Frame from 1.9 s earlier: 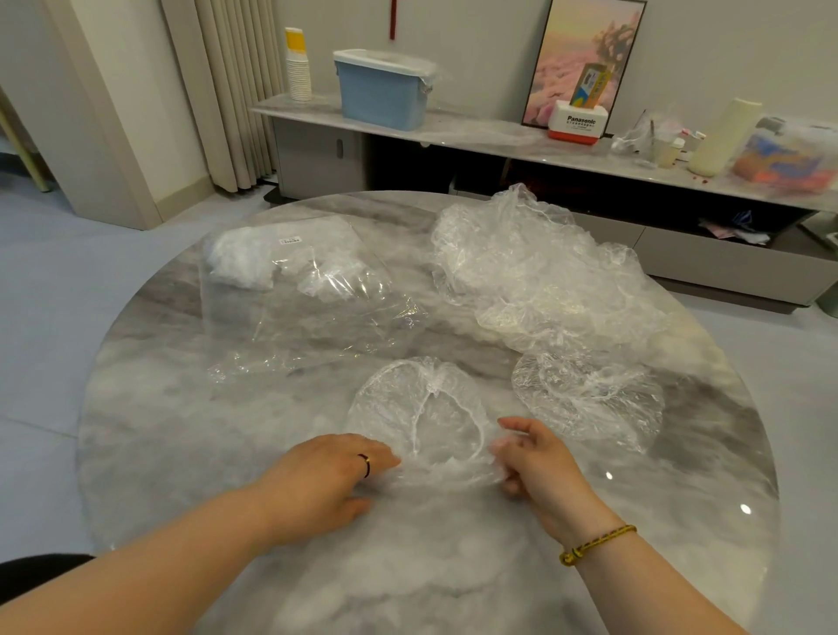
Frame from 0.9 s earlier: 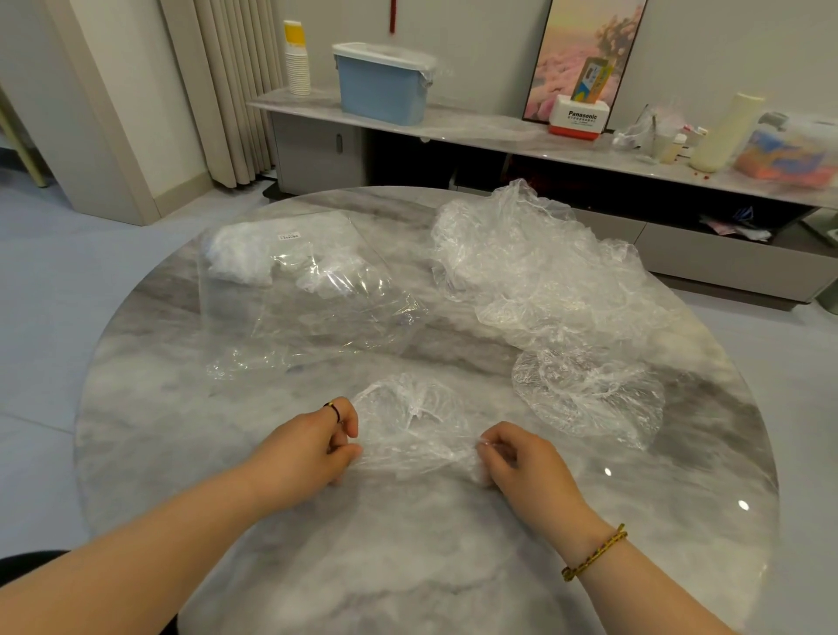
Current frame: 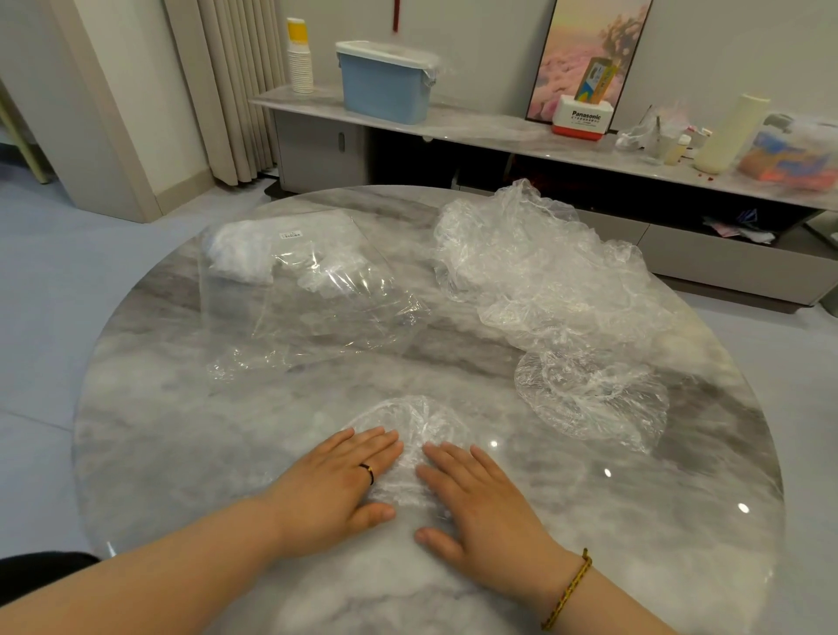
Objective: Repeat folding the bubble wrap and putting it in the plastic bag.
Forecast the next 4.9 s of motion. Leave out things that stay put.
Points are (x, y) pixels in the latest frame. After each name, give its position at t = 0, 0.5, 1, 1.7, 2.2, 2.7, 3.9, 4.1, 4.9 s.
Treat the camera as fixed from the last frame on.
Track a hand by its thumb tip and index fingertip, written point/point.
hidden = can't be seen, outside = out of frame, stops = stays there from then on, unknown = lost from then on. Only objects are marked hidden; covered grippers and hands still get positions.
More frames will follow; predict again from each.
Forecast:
clear plastic elastic cover: (411, 452) (416, 448) (432, 467) (454, 474) (433, 472) (455, 485) (443, 409) (451, 379) (443, 448)
left hand: (402, 474)/(372, 477) (384, 533)/(376, 499) (381, 450)/(368, 465) (436, 456)/(414, 463) (437, 475)/(409, 480) (452, 439)/(439, 397) (436, 434)/(426, 403) (430, 416)/(436, 403) (422, 421)/(409, 416)
right hand: (409, 534)/(411, 478) (463, 488)/(433, 477) (487, 462)/(475, 442) (487, 439)/(492, 403) (445, 466)/(447, 487) (498, 444)/(508, 414) (452, 440)/(465, 436) (459, 432)/(467, 441) (460, 459)/(476, 473)

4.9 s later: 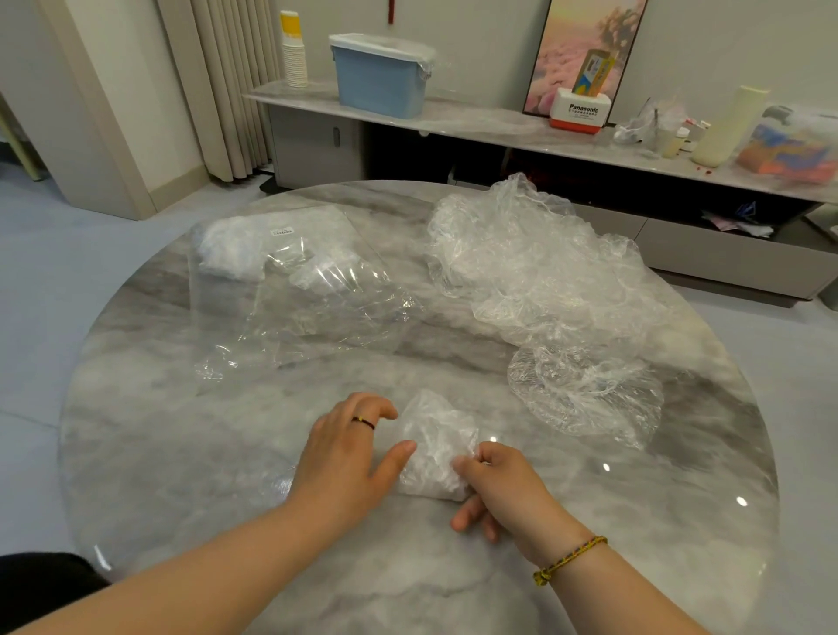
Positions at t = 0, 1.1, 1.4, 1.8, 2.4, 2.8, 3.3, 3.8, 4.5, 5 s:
clear plastic elastic cover: (433, 445) (435, 465) (436, 463) (429, 445) (436, 442) (385, 378) (327, 328) (318, 314) (341, 267) (350, 258)
clear plastic bag with label: (296, 295) (296, 295) (296, 295) (296, 295) (292, 288) (291, 288) (273, 277) (282, 290) (296, 300) (292, 297)
left hand: (412, 419)/(398, 413) (443, 498)/(444, 408) (452, 500)/(442, 447) (423, 474)/(431, 485) (277, 344)/(281, 352) (266, 363)/(268, 345) (251, 315)/(239, 243) (215, 323)/(238, 239) (206, 367)/(258, 273) (236, 345)/(248, 262)
right hand: (451, 456)/(466, 470) (453, 487)/(437, 477) (453, 445)/(460, 384) (432, 487)/(427, 443) (451, 417)/(449, 428) (401, 364)/(386, 353) (350, 318)/(332, 303) (343, 299)/(344, 296) (327, 277)/(332, 274) (342, 276)/(341, 261)

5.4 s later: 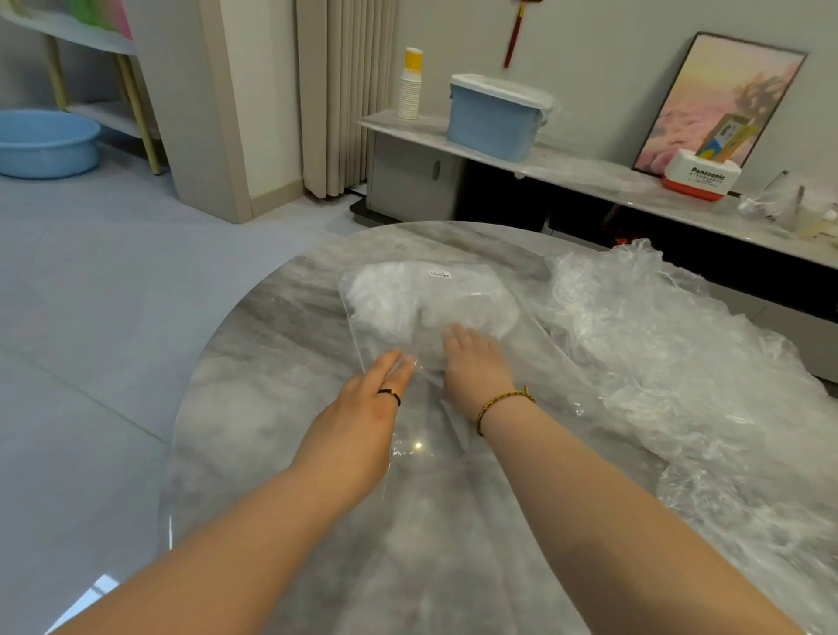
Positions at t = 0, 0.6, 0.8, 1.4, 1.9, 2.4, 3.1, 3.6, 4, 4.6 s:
clear plastic elastic cover: (757, 537) (757, 537) (749, 530) (585, 591) (560, 574) (587, 616) (605, 626) (577, 629) (586, 620) (569, 622)
left hand: (368, 409)/(408, 326) (438, 439)/(450, 375) (458, 504)/(449, 479) outside outside (482, 584)/(500, 587) outside (543, 612)/(534, 579) outside (533, 580)/(537, 573)
right hand: (444, 361)/(442, 315) outside/(685, 568) (733, 555)/(712, 535) outside outside outside outside outside outside outside

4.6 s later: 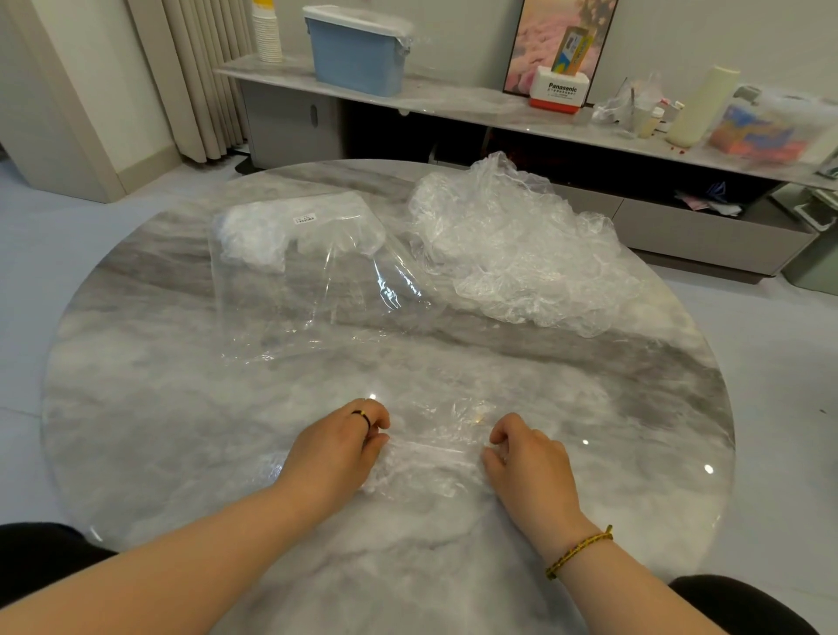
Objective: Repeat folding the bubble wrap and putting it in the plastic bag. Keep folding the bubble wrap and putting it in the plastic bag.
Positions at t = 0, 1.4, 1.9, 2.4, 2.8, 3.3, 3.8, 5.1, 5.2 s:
clear plastic elastic cover: (435, 452) (441, 434) (447, 455) (428, 449) (428, 445) (457, 447) (462, 449) (408, 426) (403, 427)
left hand: (377, 414)/(383, 410) (377, 418)/(364, 439) (411, 409)/(423, 399) (425, 446)/(403, 463) (423, 473)/(425, 400) (435, 418)/(430, 376) (436, 447)/(419, 431) (387, 444)/(367, 428) (382, 424)/(361, 419)
right hand: (486, 440)/(488, 434) (497, 433)/(490, 425) (488, 424)/(486, 416) (443, 419)/(441, 428) (429, 432)/(439, 429) (507, 425)/(525, 414) (510, 381)/(525, 352) (433, 442)/(432, 454) (428, 436)/(430, 448)

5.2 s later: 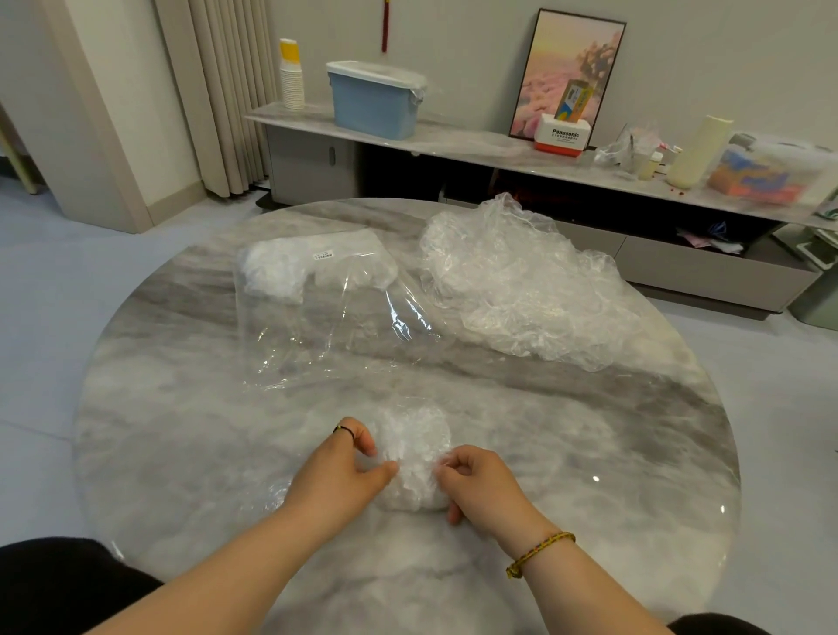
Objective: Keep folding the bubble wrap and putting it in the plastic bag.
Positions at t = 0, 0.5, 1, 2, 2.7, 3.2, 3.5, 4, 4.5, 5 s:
clear plastic elastic cover: (414, 456) (432, 454) (422, 456) (424, 456) (412, 442) (353, 396) (369, 371) (325, 350) (369, 294) (365, 292)
left hand: (392, 452)/(373, 447) (427, 480)/(425, 395) (430, 475)/(428, 395) (434, 490)/(427, 456) (324, 359)/(331, 370) (287, 394)/(283, 359) (274, 362)/(266, 295) (287, 369)/(299, 285) (282, 369)/(288, 287) (284, 375)/(297, 295)
right hand: (436, 465)/(439, 477) (436, 471)/(448, 404) (433, 497)/(424, 476) (436, 451)/(426, 461) (421, 434)/(415, 435) (359, 393)/(364, 401) (380, 376)/(370, 371) (344, 327)/(324, 339) (368, 292)/(363, 284) (365, 311)/(350, 304)

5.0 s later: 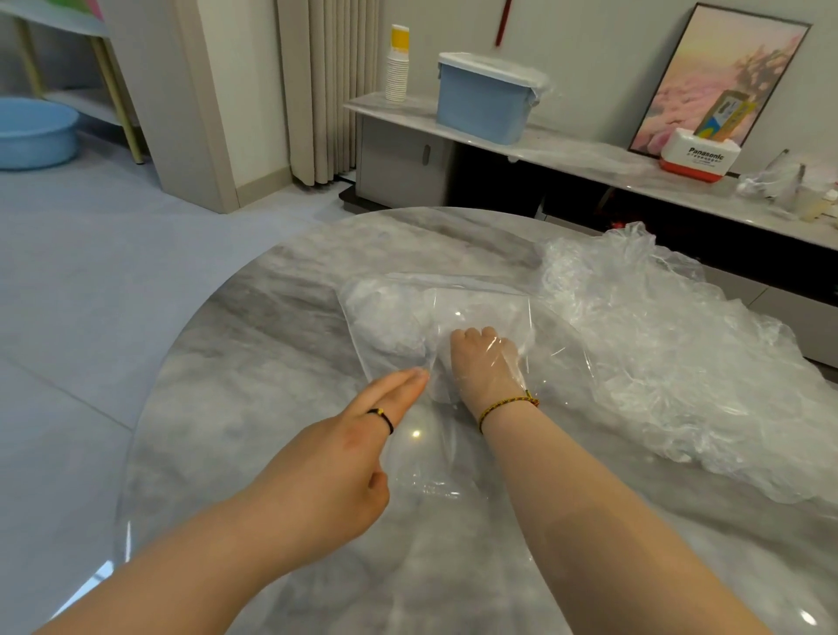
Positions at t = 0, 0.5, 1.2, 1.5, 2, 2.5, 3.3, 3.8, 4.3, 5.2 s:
clear plastic elastic cover: (478, 340) (476, 324) (438, 341) (437, 330) (473, 311) (473, 314) (449, 332) stops
clear plastic bag with label: (458, 373) (440, 357) (443, 349) (444, 342) (435, 341) (431, 346) (417, 341) stops
clear plastic elastic cover: hidden hidden hidden hidden hidden hidden (670, 403) (671, 402) (672, 411) (675, 523)
left hand: (384, 466)/(426, 370) (365, 454)/(413, 352) (341, 425)/(372, 343) (357, 419)/(390, 330) (344, 414)/(373, 327) (311, 426)/(330, 351) (378, 418)/(384, 395) (450, 512)/(444, 396) (439, 531)/(421, 512) (510, 588)/(530, 521)
right hand: (471, 361)/(454, 350) (468, 341)/(462, 328) (436, 369)/(432, 338) (407, 331)/(417, 345) (466, 322)/(471, 307) (463, 368)/(467, 324) (637, 442)/(644, 408) (662, 419)/(649, 413) (627, 434)/(611, 423) (624, 568)/(621, 535)

